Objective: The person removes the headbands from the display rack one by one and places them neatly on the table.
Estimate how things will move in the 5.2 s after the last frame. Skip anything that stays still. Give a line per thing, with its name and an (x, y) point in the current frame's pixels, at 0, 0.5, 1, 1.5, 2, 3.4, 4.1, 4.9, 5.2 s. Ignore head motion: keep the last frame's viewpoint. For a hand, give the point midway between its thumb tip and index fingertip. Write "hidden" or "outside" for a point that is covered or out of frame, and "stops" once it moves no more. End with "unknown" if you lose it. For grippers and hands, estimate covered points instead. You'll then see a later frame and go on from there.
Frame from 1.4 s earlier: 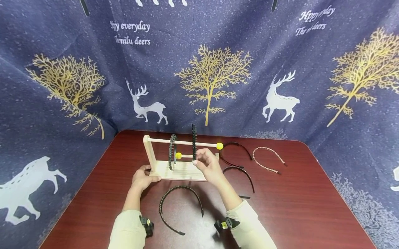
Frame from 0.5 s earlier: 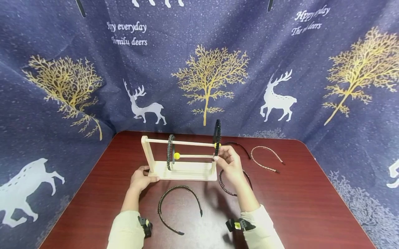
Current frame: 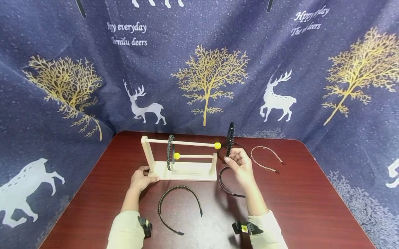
thick black headband: (231, 140) (241, 148) (255, 157) (257, 165) (265, 172) (271, 182) stops
right hand: (227, 156) (238, 165) (252, 173) (256, 181) (263, 188) (263, 193) (251, 178) (228, 173) (217, 172)

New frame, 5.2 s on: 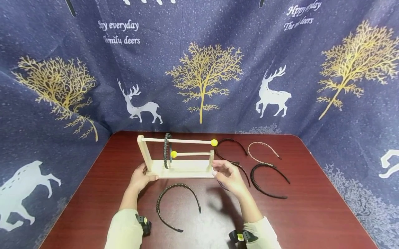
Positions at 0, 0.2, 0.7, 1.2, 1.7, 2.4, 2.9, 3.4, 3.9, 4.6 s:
dark grey sparkly headband: (167, 150) (167, 150) (167, 150) (167, 150) (167, 150) (167, 150) (168, 150) (172, 144) (182, 143) (195, 141)
right hand: (213, 169) (206, 169) (194, 168) (183, 164) (173, 161) (166, 162) (167, 163) (172, 158) (181, 157) (194, 155)

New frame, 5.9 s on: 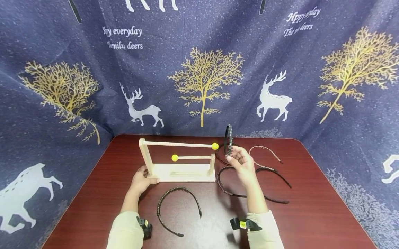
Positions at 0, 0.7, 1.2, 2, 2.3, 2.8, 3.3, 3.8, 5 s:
dark grey sparkly headband: (229, 140) (255, 143) (269, 148) (293, 159) (299, 163) (303, 171) (307, 178) (309, 182) (308, 183)
right hand: (229, 154) (255, 155) (271, 159) (294, 170) (299, 173) (301, 178) (299, 183) stops

